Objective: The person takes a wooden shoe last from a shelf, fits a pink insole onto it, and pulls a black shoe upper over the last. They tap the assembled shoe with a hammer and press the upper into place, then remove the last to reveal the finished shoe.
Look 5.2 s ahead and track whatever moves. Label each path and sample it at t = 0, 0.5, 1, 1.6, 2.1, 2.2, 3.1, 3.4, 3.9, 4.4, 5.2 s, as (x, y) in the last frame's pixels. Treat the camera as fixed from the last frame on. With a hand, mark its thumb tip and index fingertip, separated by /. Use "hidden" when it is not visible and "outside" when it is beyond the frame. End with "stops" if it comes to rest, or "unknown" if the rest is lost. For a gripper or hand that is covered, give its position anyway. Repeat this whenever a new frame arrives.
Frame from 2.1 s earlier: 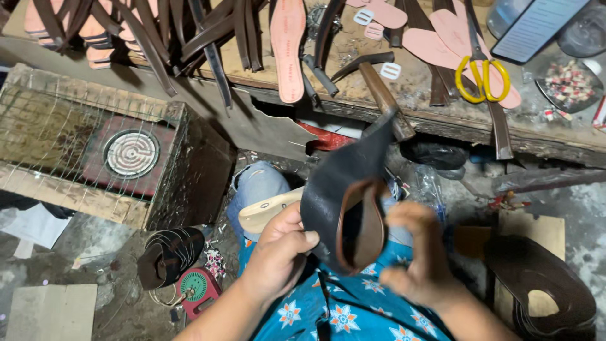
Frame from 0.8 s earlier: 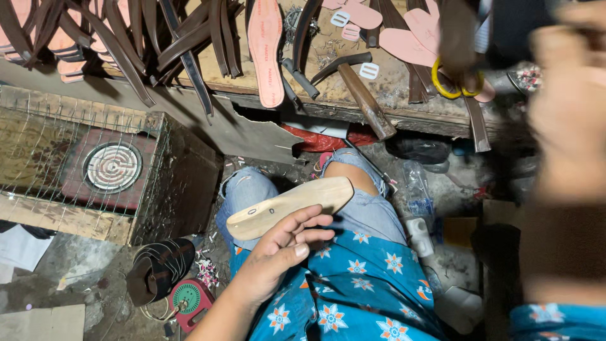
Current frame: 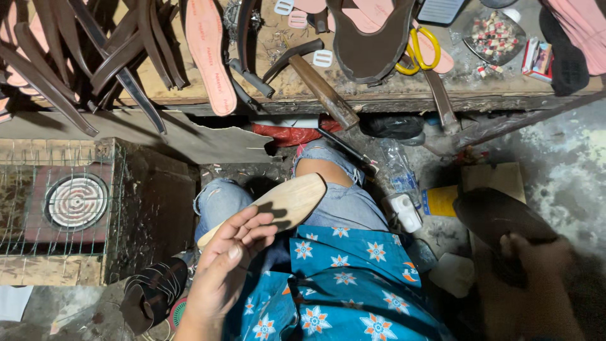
black shoe upper with brown lining: (497, 223) (512, 215) (387, 196) (283, 187) (283, 183) (288, 171) (379, 2) (357, 20) stops
black shoe upper with brown lining: hidden hidden hidden hidden (338, 172) (411, 149) (489, 128) (376, 119) outside (82, 222) (68, 219)
wooden shoe last: (275, 207) (275, 207) (275, 207) (275, 207) (275, 207) (275, 207) (275, 207) (275, 207) (286, 198) (292, 198) (288, 201)
left hand: (237, 247)/(257, 210) (253, 242)/(269, 211) (342, 274)/(358, 227) (273, 225)/(298, 192) (277, 236)/(295, 209) (263, 234)/(281, 206) (382, 98)/(375, 61) (362, 219)/(310, 144) outside (77, 259)/(92, 263) (79, 249)/(63, 256)
right hand: (515, 229)/(553, 231) (570, 217)/(580, 216) (425, 212)/(450, 183) (340, 255)/(342, 219) (400, 214)/(399, 187) (442, 200)/(447, 176) (472, 188)/(491, 176) (364, 189)/(355, 179) (291, 180)/(286, 156) (296, 174)/(292, 164) (295, 174)/(292, 165)

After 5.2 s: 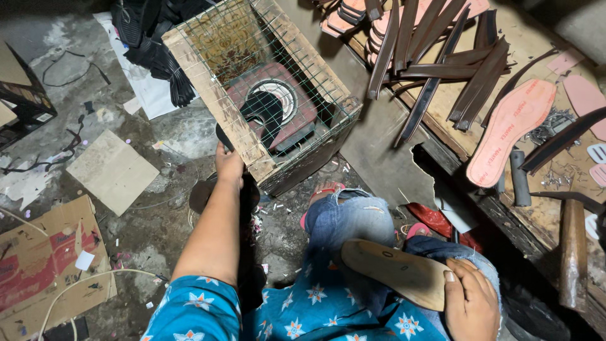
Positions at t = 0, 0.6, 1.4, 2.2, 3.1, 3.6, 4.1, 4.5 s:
black shoe upper with brown lining: (259, 114) (260, 92) (268, 96) (272, 103) (284, 165) (409, 252) (437, 272) (422, 280)
wooden shoe last: (400, 273) (398, 273) (398, 273) (399, 272) (482, 340) (482, 340) (482, 340) (442, 300)
left hand: (245, 138)/(230, 130) (234, 122)/(243, 117) (254, 121)/(247, 117) (253, 131)/(249, 129) (229, 221)/(222, 199) (331, 233)/(331, 200) (379, 272)/(380, 220) (350, 246)/(343, 210)
right hand: (449, 274)/(450, 264) (450, 278)/(450, 267) (448, 278)/(450, 266) (450, 277)/(452, 265) outside outside (493, 303)/(486, 292) (489, 295)/(482, 294)

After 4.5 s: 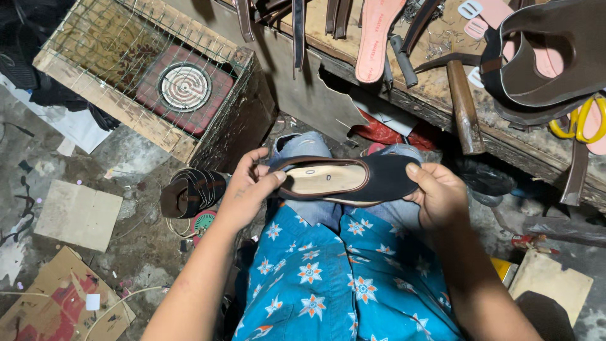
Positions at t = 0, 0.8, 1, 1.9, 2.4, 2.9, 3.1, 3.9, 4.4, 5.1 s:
black shoe upper with brown lining: (355, 180) (357, 188) (372, 182) (383, 184) (385, 182) (387, 179) (375, 180) (300, 146) (297, 158) (312, 158)
wooden shoe last: (333, 178) (342, 186) (358, 181) (370, 179) (371, 179) (373, 196) (365, 206) (297, 150) (287, 160) (311, 170)
left hand: (281, 177)/(270, 152) (285, 187)/(285, 176) (290, 180)/(300, 175) (310, 180)/(315, 173) (316, 188)/(317, 175) (323, 244)/(324, 198) (328, 254)/(341, 208) (270, 89)/(274, 99) (262, 112)/(272, 118) (288, 105)/(293, 112)
right hand: (414, 168)/(409, 170) (413, 182)/(418, 184) (432, 179)/(436, 182) (443, 181)/(448, 182) (445, 175)/(449, 178) (440, 129)/(445, 131) (409, 105)/(415, 102) (347, 163)/(337, 157) (331, 191)/(332, 166) (346, 171)/(340, 175)

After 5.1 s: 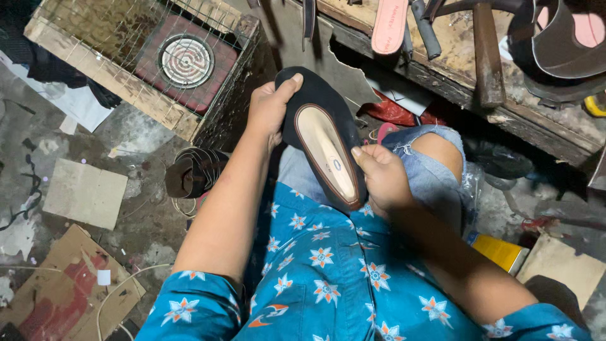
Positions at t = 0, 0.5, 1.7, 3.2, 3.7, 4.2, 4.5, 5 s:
black shoe upper with brown lining: (322, 135) (316, 127) (307, 135) (326, 122) (305, 100) (324, 135) (330, 132) (334, 130)
wooden shoe last: (324, 147) (316, 134) (295, 135) (334, 163) (319, 100) (324, 133) (333, 130) (334, 127)
left hand: (297, 78)/(302, 86) (278, 78)/(284, 85) (272, 87)/(285, 94) (330, 85)/(320, 75) (352, 135)/(332, 101) (336, 141)/(328, 103) (344, 148)/(331, 98) (336, 139)/(343, 113)
right hand: (357, 150)/(351, 154) (368, 149)/(358, 141) (347, 188)/(344, 187) (343, 67)/(354, 63) (330, 97)/(338, 94) (342, 124)/(333, 112) (354, 92)/(353, 87) (362, 90)/(355, 81)

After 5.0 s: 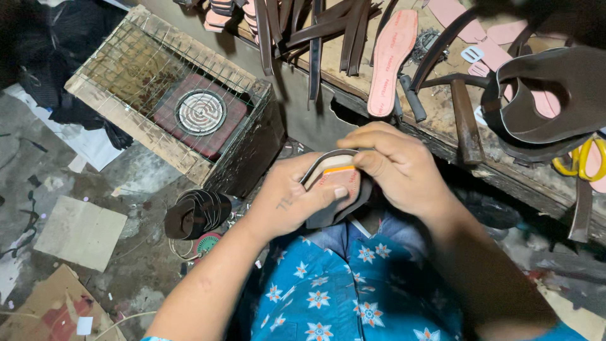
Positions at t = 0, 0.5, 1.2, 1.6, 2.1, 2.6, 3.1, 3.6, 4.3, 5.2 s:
black shoe upper with brown lining: (336, 185) (302, 170) (304, 170) (336, 181) (340, 212) (343, 212) (337, 162) (311, 150) (292, 147) (281, 165)
wooden shoe last: (336, 182) (299, 173) (303, 172) (338, 183) (326, 196) (326, 197) (332, 171) (309, 172) (295, 170) (281, 176)
metal pincers with grey handles: (409, 93) (406, 91) (484, 43) (396, 211) (428, 243) (426, 250) (359, 171) (330, 162) (299, 155) (322, 197)
left hand: (338, 193)/(343, 170) (302, 169)/(304, 145) (307, 170)/(305, 140) (347, 192)/(345, 154) (380, 241)/(400, 206) (386, 245)/(404, 213) (340, 170)/(339, 137) (306, 156)/(306, 121) (269, 128)/(274, 111) (254, 144)/(255, 130)
right hand: (360, 153)/(354, 144) (406, 108)/(419, 107) (475, 123)/(475, 99) (404, 242)/(386, 200) (429, 285)/(405, 230) (429, 285)/(427, 258) (356, 194)/(368, 179) (330, 179)/(345, 163) (309, 177)/(319, 165) (339, 220)/(336, 194)

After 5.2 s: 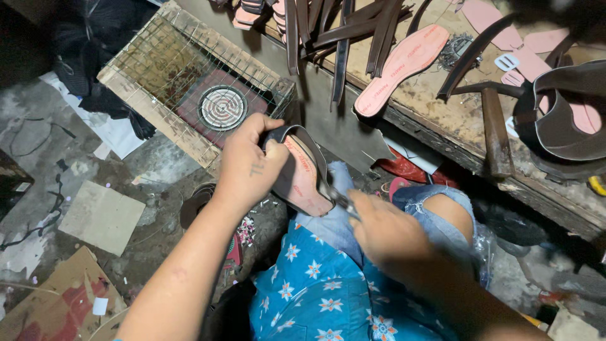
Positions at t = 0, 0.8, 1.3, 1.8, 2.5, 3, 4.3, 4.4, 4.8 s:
black shoe upper with brown lining: (301, 166) (335, 159) (377, 230) (377, 230) (380, 237) (404, 205) (399, 237) (400, 237) (395, 221)
wooden shoe last: (301, 177) (333, 168) (369, 221) (372, 222) (375, 229) (398, 205) (367, 219) (367, 219) (364, 202)
metal pincers with grey handles: (343, 202) (439, 306) (439, 306) (439, 306) (439, 306) (426, 290) (446, 273) (447, 274) (442, 244)
wooden-handled hammer: (495, 127) (498, 126) (536, 176) (484, 239) (492, 156) stops
left hand: (276, 144)/(278, 129) (332, 170)/(319, 138) (399, 208)/(400, 204) (399, 211)/(400, 207) (400, 229)/(406, 211) (415, 219)/(421, 187) (429, 264)/(438, 230) (430, 265)/(439, 230) (416, 235)/(434, 206)
right hand: (356, 225)/(355, 198) (503, 148)/(498, 159) (530, 232)/(505, 215) (469, 256)/(468, 254) (483, 185)/(504, 157) (408, 294)/(427, 269) (437, 290)/(445, 272) (436, 287)/(445, 269) (428, 250)/(440, 228)

